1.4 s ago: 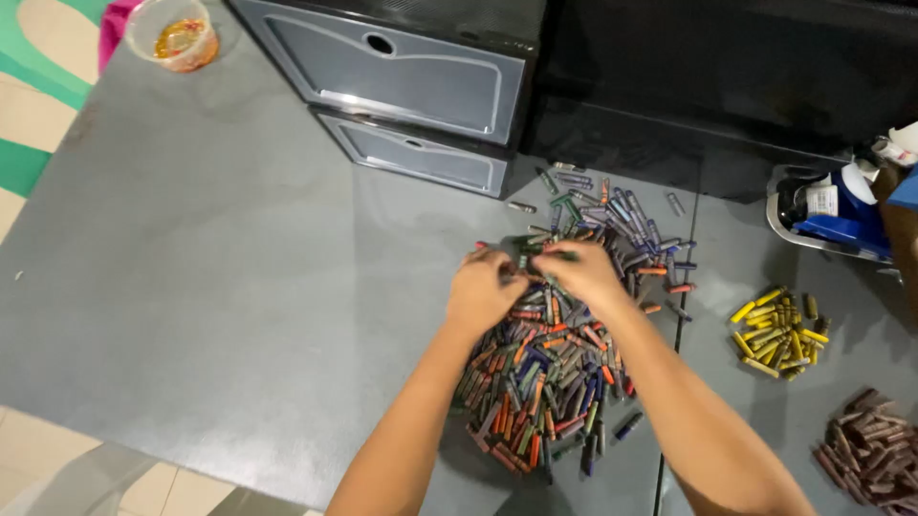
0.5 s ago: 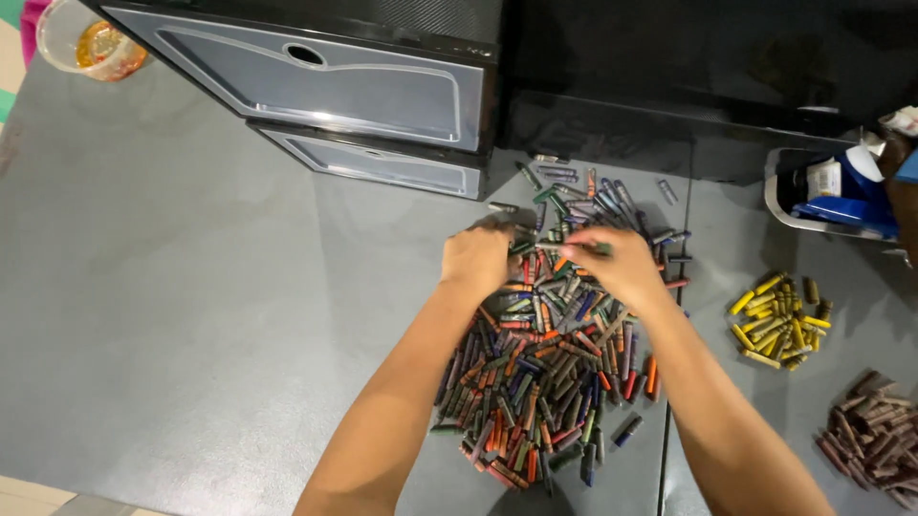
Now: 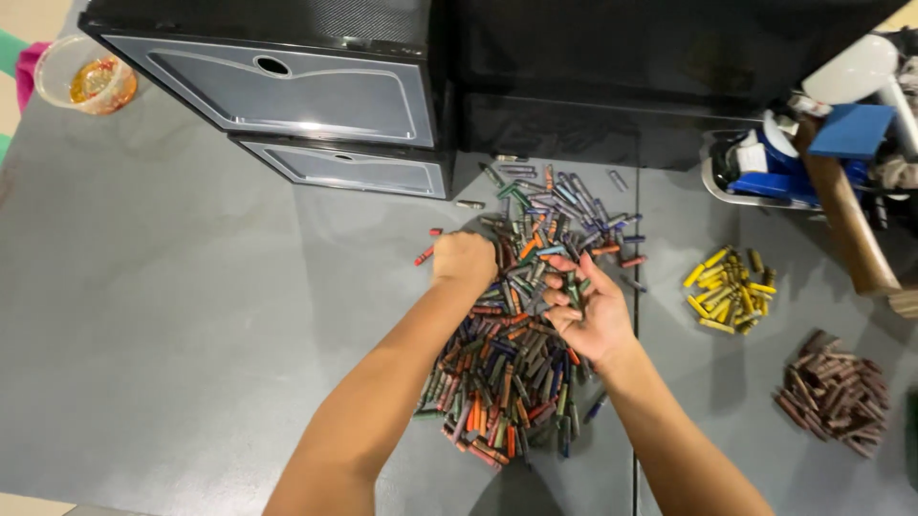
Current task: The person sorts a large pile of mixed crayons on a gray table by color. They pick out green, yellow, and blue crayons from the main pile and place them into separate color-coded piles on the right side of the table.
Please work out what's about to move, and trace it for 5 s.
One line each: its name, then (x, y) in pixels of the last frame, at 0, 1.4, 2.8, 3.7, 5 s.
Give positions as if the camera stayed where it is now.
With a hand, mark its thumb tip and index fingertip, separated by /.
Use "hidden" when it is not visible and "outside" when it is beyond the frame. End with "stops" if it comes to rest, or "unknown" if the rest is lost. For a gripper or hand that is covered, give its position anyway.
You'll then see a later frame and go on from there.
small heap of green crayons: (572, 290) (700, 402) (705, 401) (709, 409) (696, 411)
left hand: (485, 259)/(480, 262) (703, 416)/(706, 371) (638, 430)/(654, 406) (666, 449)/(684, 414) (584, 397)/(566, 390)
right hand: (586, 257)/(556, 264) (708, 401)/(714, 384) (744, 370)/(747, 361) (705, 445)/(715, 429) (637, 381)/(627, 372)

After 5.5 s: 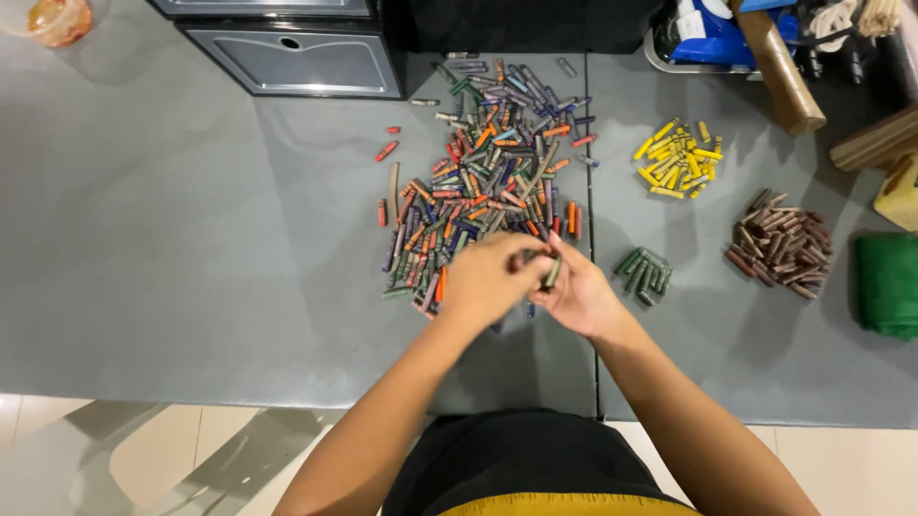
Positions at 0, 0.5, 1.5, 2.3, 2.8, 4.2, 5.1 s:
bunch of green crayons: (548, 269) (518, 295) (496, 300) (541, 341) (558, 332) (477, 240) (523, 270)
bunch of olive green crayons: hidden hidden hidden (480, 279) (427, 288) (412, 230) (491, 262)
left hand: (546, 267)/(535, 246) (432, 286)/(429, 277) (463, 278)/(464, 273) (484, 295)/(473, 263) (437, 307)/(431, 271) (429, 222)/(431, 231) (467, 227)/(467, 230)
right hand: (560, 236)/(539, 251) (504, 307)/(511, 293) (491, 306)/(501, 297) (526, 365)/(529, 339) (531, 325)/(530, 334) (464, 252)/(483, 247) (523, 255)/(520, 257)

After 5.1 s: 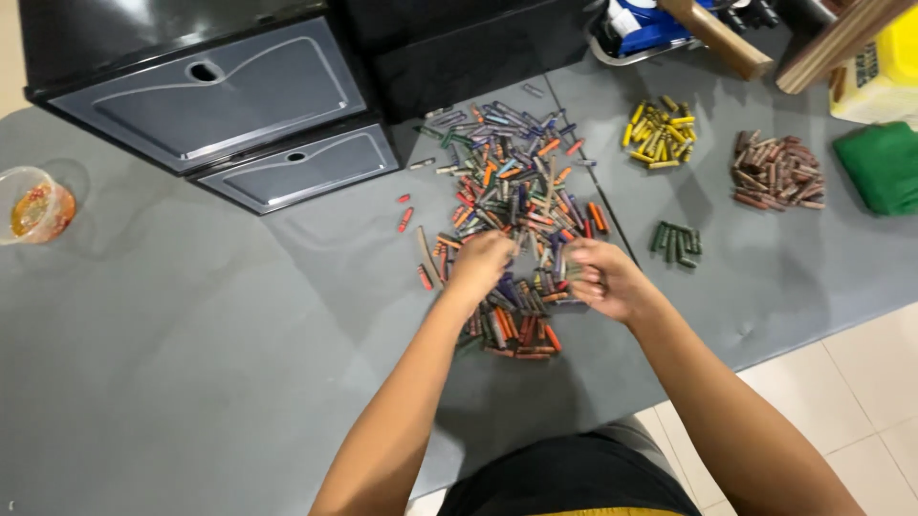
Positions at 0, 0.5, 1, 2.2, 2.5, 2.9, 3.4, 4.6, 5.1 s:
small heap of green crayons: (676, 244) (676, 244) (699, 245) (698, 247) (704, 247) (687, 249) stops
bunch of green crayons: (577, 272) (687, 281) hidden hidden hidden hidden hidden hidden hidden
bunch of olive green crayons: (542, 276) (588, 278) hidden hidden hidden hidden hidden hidden hidden
left hand: (511, 251)/(508, 255) (578, 242)/(601, 251) (688, 214)/(675, 216) (701, 207)/(694, 203) (702, 224)/(691, 214) (578, 266)/(577, 249) (539, 280)/(539, 266) (492, 219)/(484, 209) (558, 222)/(543, 205)
right hand: (573, 258)/(568, 262) (701, 253)/(677, 259) (722, 235)/(724, 216) (724, 212)/(702, 210) (715, 206)/(697, 200) (606, 243)/(597, 235) (558, 259)/(566, 252) (545, 205)/(554, 199) (561, 196)/(558, 209)

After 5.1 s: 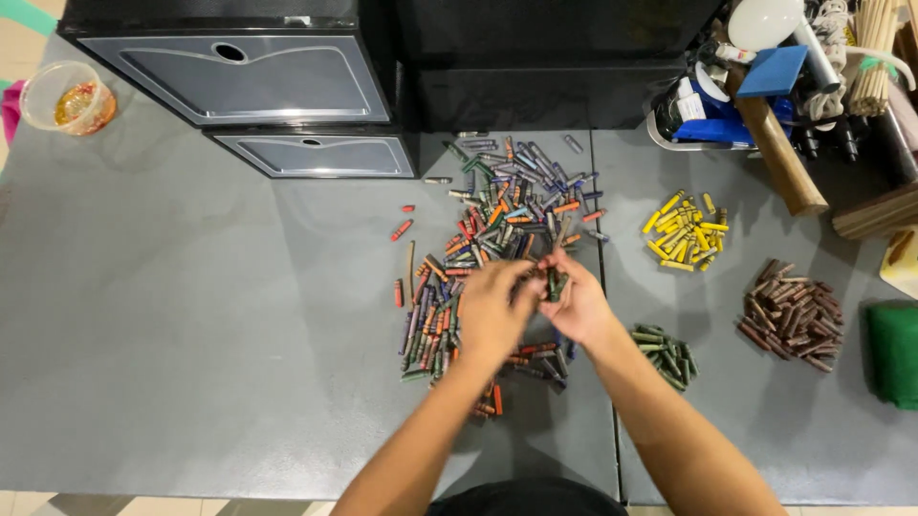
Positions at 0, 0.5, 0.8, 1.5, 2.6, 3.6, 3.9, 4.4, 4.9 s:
bunch of green crayons: (555, 284) (554, 294) (554, 300) (553, 317) (504, 228) (502, 165) (512, 165) (562, 182) (551, 215)
left hand: (538, 288)/(529, 266) (457, 258)/(465, 254) (460, 251)/(464, 252) (543, 305)/(539, 294) (494, 216)/(489, 203) (460, 176)/(464, 182) (469, 175)/(469, 174) (485, 162)/(462, 157) (469, 183)/(466, 176)
right hand: (561, 252)/(554, 265) (506, 252)/(507, 246) (501, 254)/(507, 244) (562, 274)/(535, 291) (492, 234)/(510, 237) (494, 170)/(499, 162) (499, 175)/(505, 175) (570, 162)/(555, 169) (555, 194)/(543, 198)

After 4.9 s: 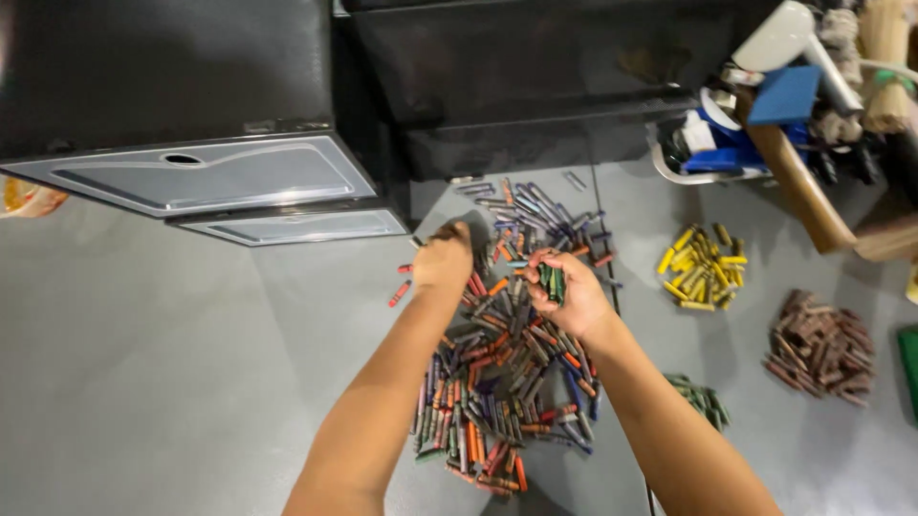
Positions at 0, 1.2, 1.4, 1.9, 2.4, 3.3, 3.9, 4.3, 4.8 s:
small heap of green crayons: (696, 400) (696, 400) (696, 400) (696, 400) (709, 417) (710, 432) stops
left hand: (457, 240)/(452, 232) outside outside outside (729, 484)/(710, 376) (731, 486)/(722, 386) (724, 426)/(715, 389) (680, 495)/(672, 469) (458, 496)/(460, 479)
right hand: (553, 260)/(539, 264) (772, 470)/(735, 449) (778, 501)/(721, 477) (764, 452)/(731, 450) (752, 398)/(743, 390) (748, 417)/(744, 376) (775, 394)/(746, 372) (689, 445)/(681, 424) (552, 403)/(535, 395)

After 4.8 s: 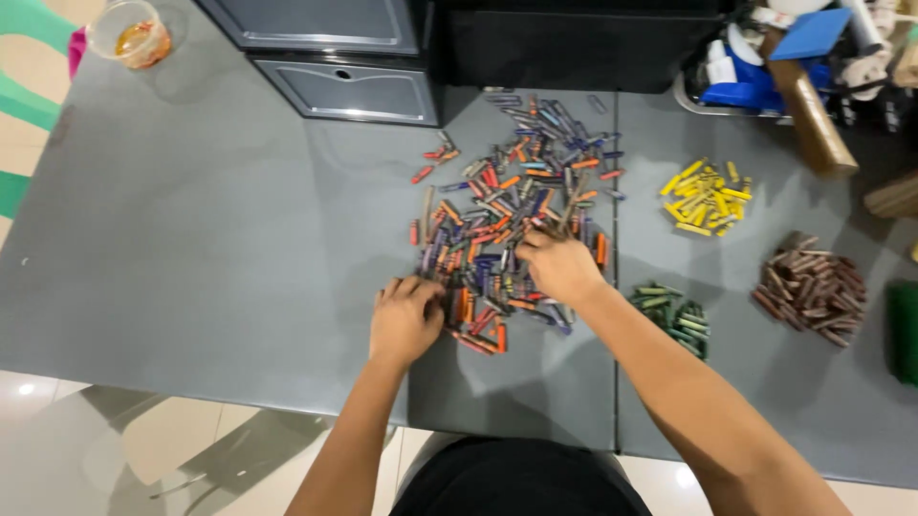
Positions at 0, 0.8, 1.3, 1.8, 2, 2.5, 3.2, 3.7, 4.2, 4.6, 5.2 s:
bunch of green crayons: hidden (482, 243) (475, 252) (478, 254) (479, 255) (482, 258) (486, 199) (494, 191) (493, 245) hidden hidden
left hand: (435, 307)/(439, 295) (417, 281)/(425, 280) (419, 315)/(420, 293) (416, 313)/(416, 300) (410, 314)/(414, 295) (468, 260)/(465, 236) (457, 202)/(467, 194) (464, 195)/(473, 193) (424, 210)/(436, 212) (413, 261)/(409, 255) (416, 277)/(403, 273)
right hand: (534, 262)/(520, 253) (467, 249)/(467, 240) (470, 250)/(468, 251) (433, 297)/(444, 289) (435, 297)/(451, 289) (501, 229)/(483, 244) (479, 211)/(492, 203) (482, 209)/(498, 205) (497, 219)/(485, 232) (454, 248)/(471, 247) (454, 261)/(474, 255)

